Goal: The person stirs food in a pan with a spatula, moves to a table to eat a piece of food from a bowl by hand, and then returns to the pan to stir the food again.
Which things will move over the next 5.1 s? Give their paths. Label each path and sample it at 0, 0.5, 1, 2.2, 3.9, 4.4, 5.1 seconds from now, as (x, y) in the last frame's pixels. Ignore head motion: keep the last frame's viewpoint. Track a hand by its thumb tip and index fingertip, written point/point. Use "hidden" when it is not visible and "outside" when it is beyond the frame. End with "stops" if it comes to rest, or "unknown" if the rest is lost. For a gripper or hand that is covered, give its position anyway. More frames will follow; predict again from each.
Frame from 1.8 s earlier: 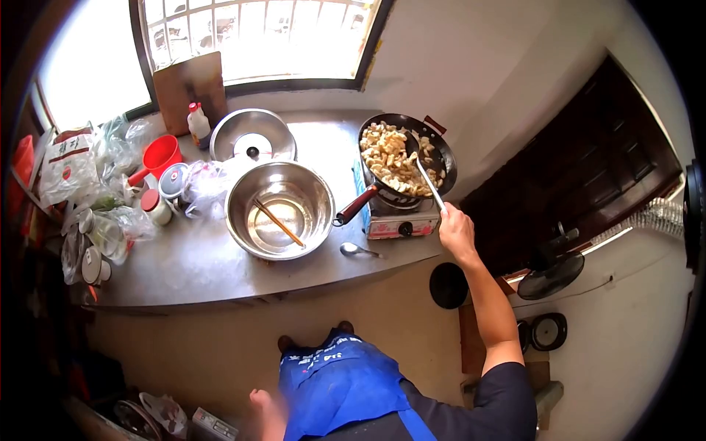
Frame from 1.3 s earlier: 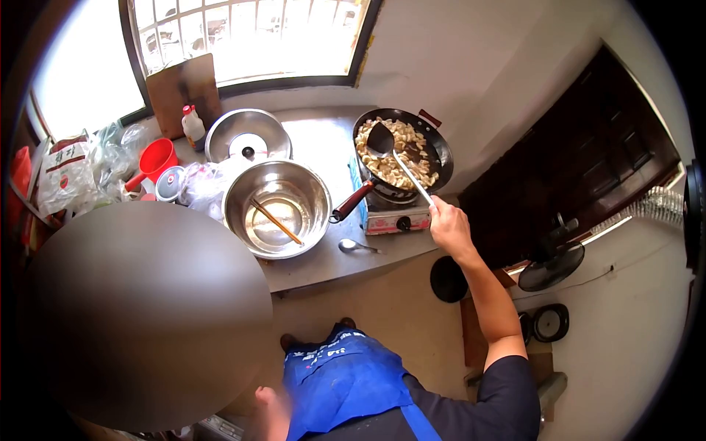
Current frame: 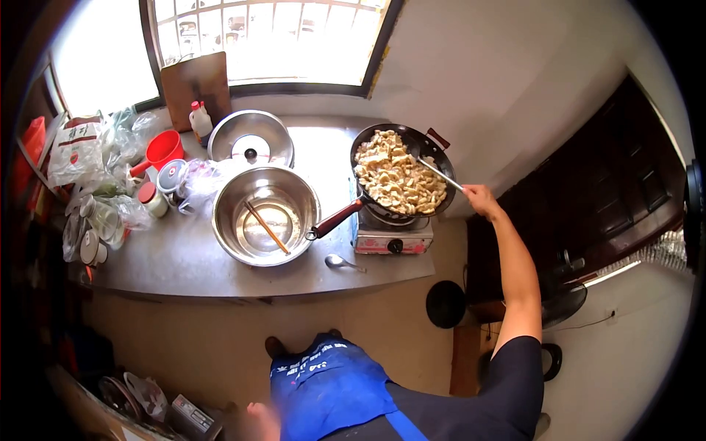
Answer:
long metal spatula: (437, 172) (420, 172) (427, 196) (434, 181) hidden hidden (420, 196)
left hand: (251, 399)/(252, 396) (248, 402)/(249, 399) (227, 379)/(225, 376) (237, 389)/(240, 388) unknown
right hand: (465, 188)/(463, 184) (464, 208)/(462, 197) (475, 244)/(473, 233) (459, 215)/(461, 211) unknown

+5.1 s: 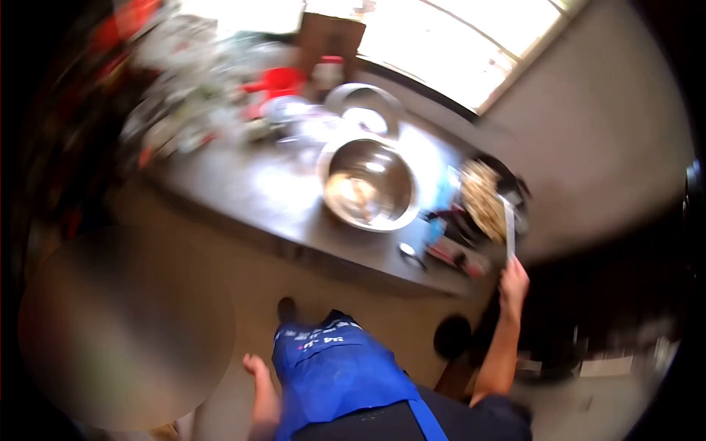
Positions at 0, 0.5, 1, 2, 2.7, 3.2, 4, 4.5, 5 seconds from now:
long metal spatula: (510, 226) (498, 233) (537, 238) (513, 221) (494, 230) (516, 230) (514, 225) (511, 216) (497, 226)
left hand: (252, 354)/(252, 352) (238, 331)/(239, 330) (243, 324)/(244, 322) (242, 327)/(243, 325) (243, 326)/(244, 323) (244, 327)/(246, 326) (245, 330)/(248, 327) (244, 339)/(246, 341) (247, 324)/(246, 320)
right hand: (509, 261)/(507, 254) (510, 267)/(506, 261) (537, 270)/(540, 264) (516, 259)/(518, 253) (500, 271)/(504, 262) (517, 269)/(522, 261) (520, 248)/(520, 245) (517, 253)/(519, 245) (505, 269)/(507, 259)

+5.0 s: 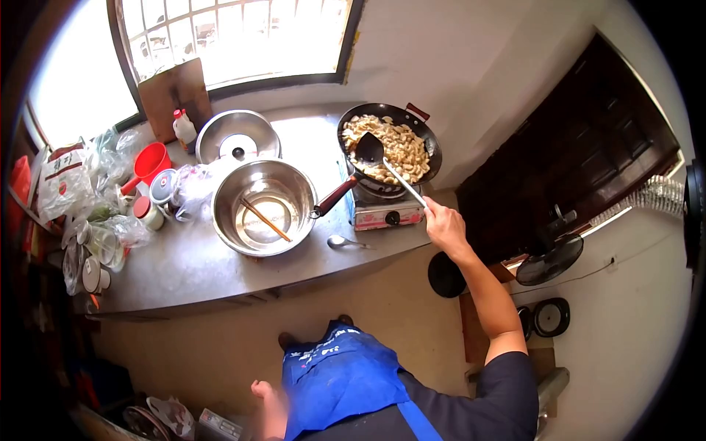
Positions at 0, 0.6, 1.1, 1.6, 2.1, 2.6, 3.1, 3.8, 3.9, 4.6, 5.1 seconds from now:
long metal spatula: (395, 173) (431, 161) (434, 170) (409, 164) (386, 171) (401, 174) (445, 148) (411, 147) (407, 145) (398, 172) (412, 170)
left hand: (256, 381)/(254, 378) (260, 388)/(261, 385) (258, 384)/(258, 380) (259, 388)/(262, 386) (258, 386)/(259, 384) (257, 385)/(259, 383) (258, 386)/(259, 383) (271, 394)/(274, 394) (270, 393)/(272, 394) (244, 375)/(242, 372) (242, 371)/(241, 369)
right hand: (428, 209)/(426, 198) (454, 200)/(455, 189) (453, 195)/(452, 188) (431, 200)/(431, 191) (419, 209)/(418, 198) (429, 208)/(429, 198) (466, 183)/(468, 173) (435, 166)/(433, 160) (435, 169)/(432, 161) (431, 209)/(430, 200) (438, 203)/(438, 193)

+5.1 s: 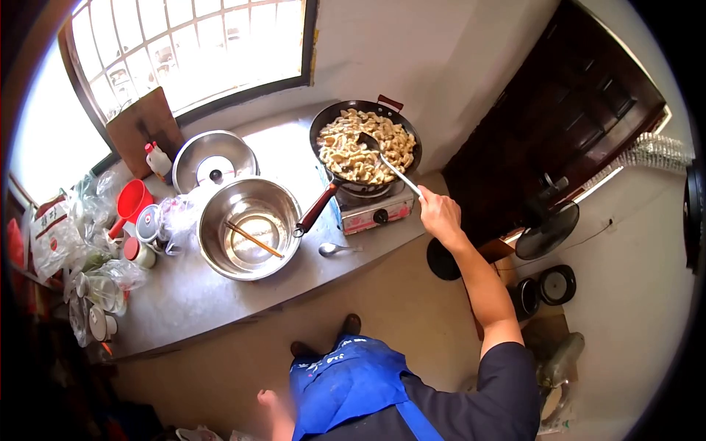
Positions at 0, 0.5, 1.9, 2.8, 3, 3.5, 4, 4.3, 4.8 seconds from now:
long metal spatula: (392, 168) (429, 147) (353, 172) (404, 161) (393, 155) (394, 158) (384, 161) (383, 165) (347, 155)
left hand: (260, 390)/(259, 388) (275, 398)/(272, 395) (250, 366)/(250, 362) (257, 373)/(257, 370) (258, 374)/(258, 371) (252, 364)/(251, 362) (254, 367)/(253, 365) stops
right hand: (423, 199)/(422, 188) (448, 179)/(448, 166) (394, 213)/(393, 200) (420, 204)/(423, 192) (407, 210)/(412, 197) (404, 219)/(409, 205) (396, 223)/(400, 211) (395, 225)/(399, 213) (376, 194)/(377, 183)

